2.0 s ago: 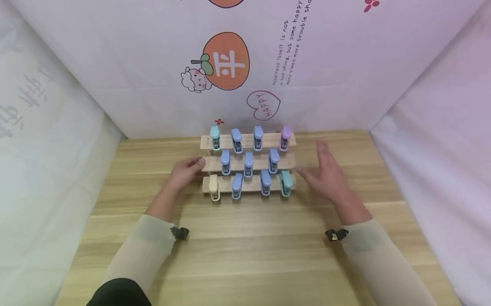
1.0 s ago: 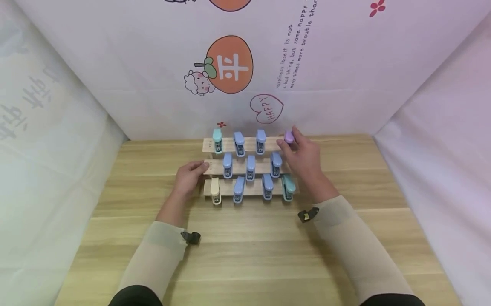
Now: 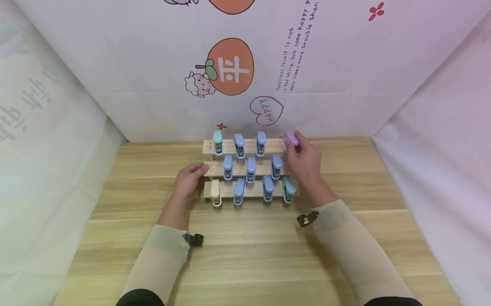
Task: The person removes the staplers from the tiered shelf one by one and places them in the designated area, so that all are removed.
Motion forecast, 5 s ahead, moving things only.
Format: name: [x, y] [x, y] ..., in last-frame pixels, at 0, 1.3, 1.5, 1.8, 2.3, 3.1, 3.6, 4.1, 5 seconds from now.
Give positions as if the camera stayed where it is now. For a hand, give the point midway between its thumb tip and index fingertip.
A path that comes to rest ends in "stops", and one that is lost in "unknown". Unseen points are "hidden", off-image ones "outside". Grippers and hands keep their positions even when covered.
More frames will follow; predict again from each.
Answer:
purple mini stapler: [291, 139] [312, 144] [314, 146] [314, 148] [315, 153] [313, 159] [313, 160] stops
right hand: [297, 136] [318, 141] [319, 143] [320, 144] [322, 149] [320, 154] [319, 156] [319, 155] [323, 149]

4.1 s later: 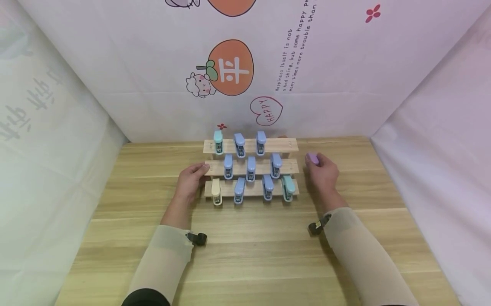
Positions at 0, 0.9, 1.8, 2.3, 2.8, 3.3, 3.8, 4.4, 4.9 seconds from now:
right hand: [318, 155] [322, 148] [307, 140] [294, 137] [283, 137] [274, 137] [268, 136] [262, 135] [263, 134]

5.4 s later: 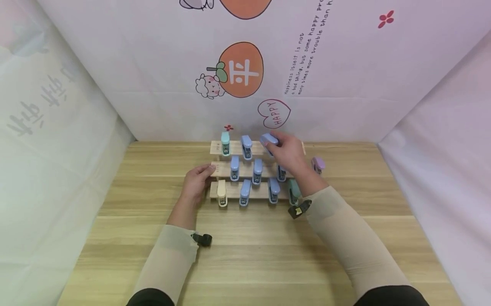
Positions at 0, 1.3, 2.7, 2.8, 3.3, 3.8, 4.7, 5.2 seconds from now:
blue mini stapler: [269, 142] [283, 140] [305, 141] [306, 141] [313, 144] [318, 145] [332, 152] [335, 156]
right hand: [272, 136] [289, 135] unknown

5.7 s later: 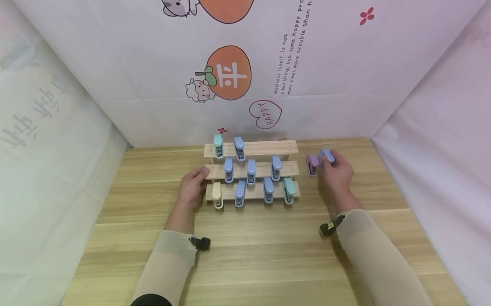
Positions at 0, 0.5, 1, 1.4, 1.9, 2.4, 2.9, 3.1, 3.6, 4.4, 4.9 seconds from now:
right hand: [333, 154] [332, 156] [331, 158] [332, 158] [333, 157] [338, 153] [337, 147] [334, 146] [321, 140] [305, 134] [292, 132]

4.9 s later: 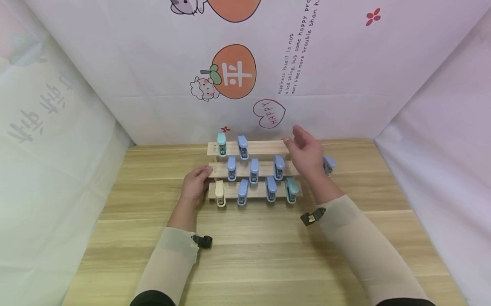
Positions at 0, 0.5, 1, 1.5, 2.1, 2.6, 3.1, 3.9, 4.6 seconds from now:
blue mini stapler: [243, 147] [243, 147] [243, 147] [243, 147] [243, 147] [243, 147] [243, 144] [245, 143] [251, 137]
right hand: [296, 132] [284, 131] [278, 129] [270, 129] [257, 133] [248, 138] [244, 141] [247, 139] [255, 133]

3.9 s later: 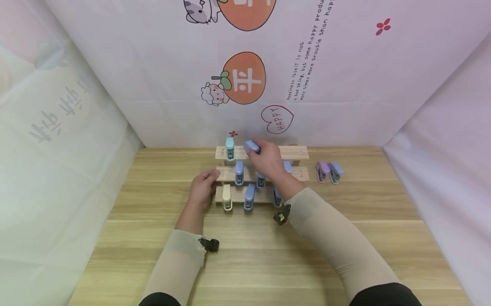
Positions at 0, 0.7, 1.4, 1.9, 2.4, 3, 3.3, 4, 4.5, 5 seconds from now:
blue mini stapler: [252, 147] [259, 142] [271, 140] [279, 140] [286, 140] [293, 141] [296, 142] [305, 145] [310, 147] [315, 147]
right hand: [255, 143] [263, 138] [275, 136] [283, 136] [291, 136] [298, 137] [301, 139] [311, 141] [316, 142] [321, 143]

